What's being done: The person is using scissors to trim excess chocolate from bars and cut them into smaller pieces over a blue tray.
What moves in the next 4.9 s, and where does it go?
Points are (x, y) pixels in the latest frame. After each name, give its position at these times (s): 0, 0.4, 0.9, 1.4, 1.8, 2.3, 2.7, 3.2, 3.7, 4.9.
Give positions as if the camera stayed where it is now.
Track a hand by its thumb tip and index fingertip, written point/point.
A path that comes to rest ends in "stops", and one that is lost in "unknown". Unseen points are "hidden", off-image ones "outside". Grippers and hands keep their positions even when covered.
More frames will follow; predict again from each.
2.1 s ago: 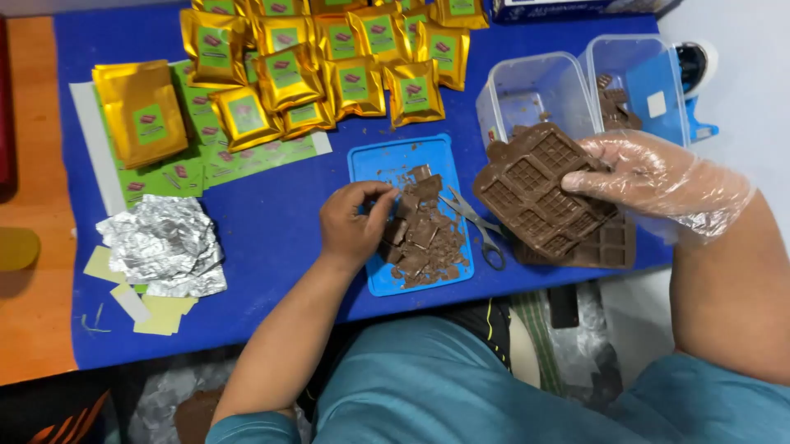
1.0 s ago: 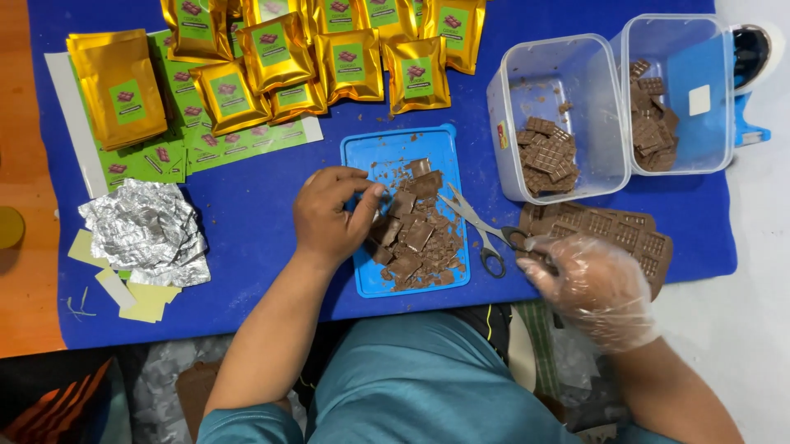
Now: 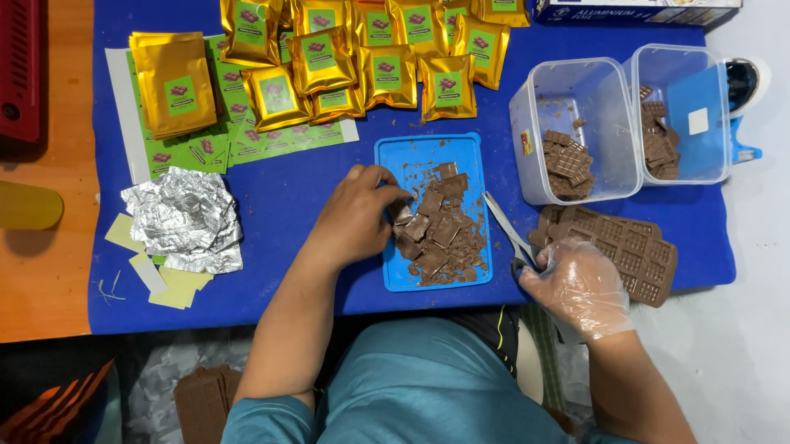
black-handled scissors: (513, 237) (517, 248) (480, 201) (465, 178) (457, 188) (449, 191) (443, 189) (442, 186) stops
small chocolate bar: (401, 213) (401, 216) (413, 193) (421, 169) (408, 164) (405, 157) (401, 156) (405, 159) (407, 161) (402, 155)
left hand: (380, 224)/(402, 201) (386, 224)/(402, 208) (413, 192)/(419, 188) (419, 164)/(421, 166) (408, 163)/(407, 166) (403, 158)/(400, 163) (404, 156)/(400, 163) (409, 163)/(404, 168) (412, 164)/(407, 170) (412, 159)/(409, 164)
right hand: (519, 267)/(544, 268) (524, 279)/(547, 281) (470, 240)/(476, 232) (455, 203)/(465, 204) (453, 219)/(470, 218) (456, 220)/(483, 216) (453, 222)/(480, 219) (454, 219)/(478, 220) (456, 216)/(471, 223) (453, 213)/(478, 220)

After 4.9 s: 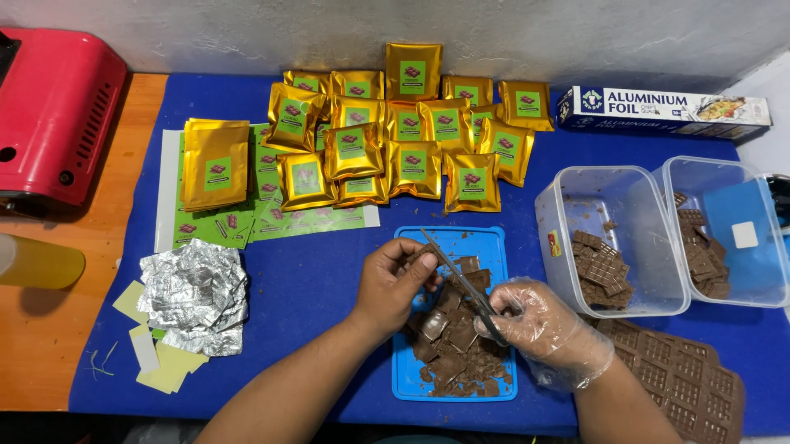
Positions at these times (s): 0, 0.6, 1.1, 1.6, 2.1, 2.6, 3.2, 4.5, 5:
small chocolate bar: (423, 253) (423, 252) (427, 251) (423, 251) (426, 252) (427, 252) (425, 251) (411, 244) (410, 243)
right hand: (475, 320)/(503, 330) (476, 324)/(503, 326) (479, 314)/(503, 322) (474, 317)/(496, 328) (472, 321)/(497, 319) (481, 314)/(492, 315) (479, 312)/(498, 318) (478, 316)/(502, 321) (474, 319)/(503, 323)

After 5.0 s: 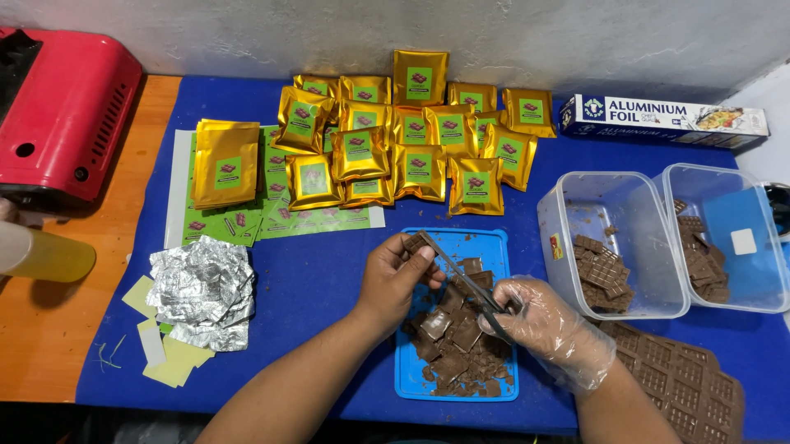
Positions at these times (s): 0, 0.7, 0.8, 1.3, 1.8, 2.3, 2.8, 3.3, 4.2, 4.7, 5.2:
black-handled scissors: (469, 282) (467, 281) (466, 280) (474, 273) (467, 276) (462, 273) (484, 269) (475, 267) (463, 284) (463, 287) (465, 280)
small chocolate bar: (416, 243) (417, 243) (418, 243) (422, 245) (426, 248) (425, 247) (423, 243) (423, 242) (425, 253) stops
right hand: (477, 318)/(506, 322) (479, 317)/(504, 320) (478, 318)/(507, 318) (483, 309)/(511, 315) (480, 311)/(508, 319) (476, 313)/(509, 315) (486, 302)/(509, 308) (481, 307)/(503, 308) (479, 322)/(506, 323) (476, 324)/(506, 326) (479, 317)/(509, 323)

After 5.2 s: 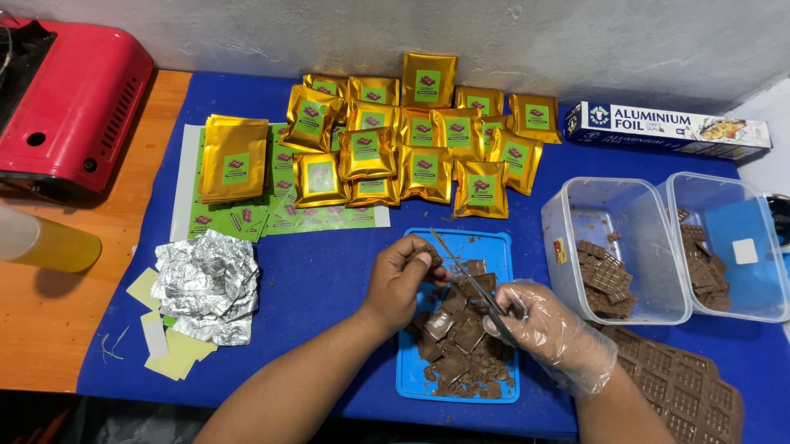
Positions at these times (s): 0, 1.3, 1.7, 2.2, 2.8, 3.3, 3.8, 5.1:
black-handled scissors: (470, 281) (476, 271) (476, 270) (488, 264) (527, 324) (516, 339) hidden hidden
small chocolate bar: (432, 258) (428, 248) (426, 247) (423, 245) (437, 254) (445, 258) (477, 309) hidden
left hand: (428, 255)/(433, 265) (431, 255)/(443, 248) (430, 252)/(429, 265) (424, 247)/(436, 258) (433, 259)/(439, 263) (441, 267)/(446, 265) (478, 314)/(485, 302) (446, 272)/(447, 258)
right hand: (483, 319)/(513, 325) (485, 311)/(513, 315) (487, 310)/(510, 317) (481, 299)/(490, 301) (537, 369)/(560, 361) (534, 383)/(546, 375) (486, 314)/(482, 296) (474, 299)/(490, 293)

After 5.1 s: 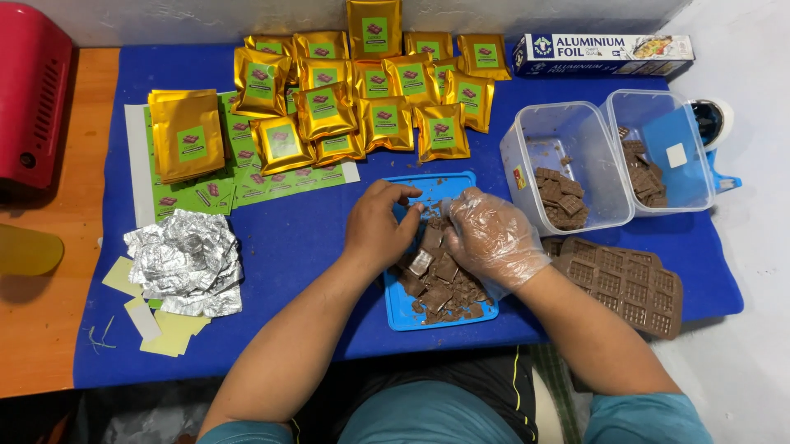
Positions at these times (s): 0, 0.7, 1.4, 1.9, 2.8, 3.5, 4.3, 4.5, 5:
black-handled scissors: hidden hidden (492, 264) (497, 264) (470, 207) (465, 227) (454, 226) stops
small chocolate bar: (438, 223) (427, 211) (427, 206) (418, 203) (415, 201) (409, 190) stops
left hand: (419, 209)/(418, 195) (431, 215)/(437, 198) (417, 214)/(423, 176) (425, 210)/(427, 199) (420, 200)/(418, 194) (412, 192)/(406, 188) stops
right hand: (448, 229)/(461, 222) (440, 223)/(441, 222) (514, 293)/(523, 279) (519, 295)/(531, 280) (462, 239)/(471, 241) (474, 244)/(486, 244) (474, 250)/(486, 250) (476, 249)/(492, 252) (467, 256)/(490, 255)

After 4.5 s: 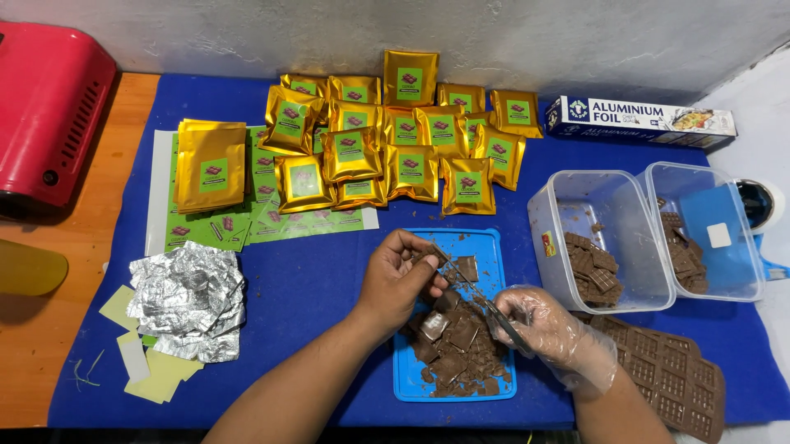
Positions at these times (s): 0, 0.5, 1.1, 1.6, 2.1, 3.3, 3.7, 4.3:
left hand: (436, 258)/(428, 250) (436, 257)/(424, 252) (438, 259)/(422, 253) (439, 260)/(422, 253) (441, 260)/(428, 253) (434, 258)/(438, 235) (447, 278)/(455, 251) (442, 265)/(418, 217)
right hand: (501, 327)/(516, 329) (487, 328)/(513, 330) (490, 327)/(516, 325) (492, 321)/(516, 320) (483, 318)/(512, 324) (482, 323)/(505, 323) (489, 336)/(498, 325) (495, 324)/(507, 319)

